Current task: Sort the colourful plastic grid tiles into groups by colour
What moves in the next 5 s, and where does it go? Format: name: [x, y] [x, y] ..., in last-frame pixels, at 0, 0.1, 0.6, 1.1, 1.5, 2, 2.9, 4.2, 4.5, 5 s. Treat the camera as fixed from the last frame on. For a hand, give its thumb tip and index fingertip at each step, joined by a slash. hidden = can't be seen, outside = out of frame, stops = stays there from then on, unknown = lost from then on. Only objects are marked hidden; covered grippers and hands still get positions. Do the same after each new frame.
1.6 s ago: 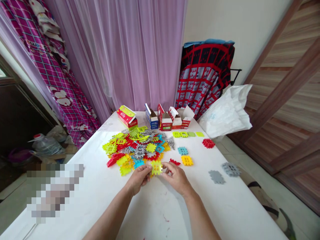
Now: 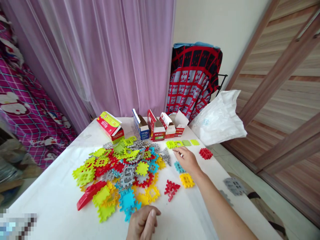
yellow grid tile: [151, 193] [151, 193] [151, 193] [155, 193] [155, 204] [154, 207] [153, 212] [187, 181] stops
left hand: [155, 212]/[161, 219] [151, 209]/[157, 216] [114, 201]/[120, 200] [123, 204]/[126, 202] [146, 211]/[147, 200] [150, 219]/[151, 200] [150, 217]/[150, 200] [150, 218]/[151, 208] stops
right hand: [175, 152]/[171, 151] [171, 163]/[167, 163] [159, 202]/[154, 194] [162, 199]/[157, 193] [163, 202]/[160, 198] [163, 207]/[160, 200] [160, 224]/[157, 204] [196, 191]/[190, 179] [196, 185]/[190, 175] [196, 184]/[190, 173]

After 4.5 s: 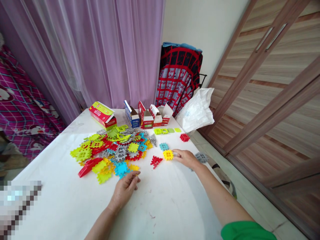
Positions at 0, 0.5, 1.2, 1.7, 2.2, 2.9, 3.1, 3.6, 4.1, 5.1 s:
solid yellow tile: [134, 168] [134, 168] [134, 168] [133, 172] [141, 167] [150, 176] [154, 175] [177, 154] stops
left hand: [139, 176]/[140, 174] [139, 177]/[140, 174] [117, 172]/[119, 170] [130, 179]/[129, 167] [135, 175]/[134, 167] [149, 172]/[147, 173] [149, 172]/[149, 172] [148, 172]/[148, 171] [148, 172]/[148, 172] [120, 176]/[121, 170]
right hand: [174, 157]/[171, 152] [175, 157]/[171, 151] [148, 175]/[145, 172] [136, 177]/[136, 169] [148, 163]/[148, 171] [152, 182]/[148, 170] [158, 179]/[155, 169] [181, 158]/[178, 154] unknown

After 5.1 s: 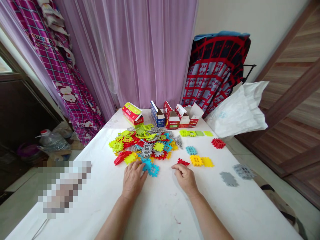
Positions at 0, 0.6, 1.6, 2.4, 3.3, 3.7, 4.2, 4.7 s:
solid blue tile: [147, 164] [151, 165] [166, 168] [197, 151] [202, 149] stops
blue open-frame tile: [154, 170] [154, 170] [154, 170] [154, 170] [154, 170] [163, 167] [166, 175] [165, 174]
left hand: [146, 171]/[146, 165] [148, 170]/[148, 169] [161, 164]/[158, 169] [159, 165]/[162, 169] [155, 164]/[159, 170] [148, 163]/[152, 169] [159, 167]/[161, 171] [162, 169]/[160, 172]
right hand: [178, 170]/[171, 169] [178, 170]/[170, 169] [167, 176]/[167, 160] [200, 158]/[198, 148] [204, 152]/[199, 147] [167, 170]/[166, 161] [177, 177]/[168, 173] [176, 181]/[171, 167]

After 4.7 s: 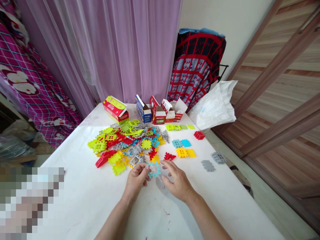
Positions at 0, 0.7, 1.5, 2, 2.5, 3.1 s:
blue open-frame tile: [154, 170] [157, 166] [179, 141] [178, 142] [177, 142] hidden
left hand: [151, 166]/[148, 169] [157, 168]/[153, 175] [160, 172]/[158, 171] stops
right hand: [165, 176]/[159, 162] [160, 175]/[160, 158] [183, 145]/[181, 139] [180, 147]/[178, 142] [179, 147]/[172, 139] [176, 144]/[172, 144]

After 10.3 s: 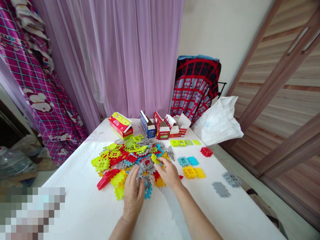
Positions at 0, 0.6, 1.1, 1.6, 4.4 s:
lime green gear-shaped tile: [155, 159] [159, 178] [158, 178] [161, 179] hidden
left hand: [141, 180]/[140, 167] [158, 178]/[155, 180] [157, 177]/[154, 176] [162, 181]/[157, 178] unknown
right hand: [155, 165]/[155, 161] [164, 172]/[159, 183] [162, 189]/[160, 171] [163, 189]/[164, 177] [209, 143]/[209, 142]

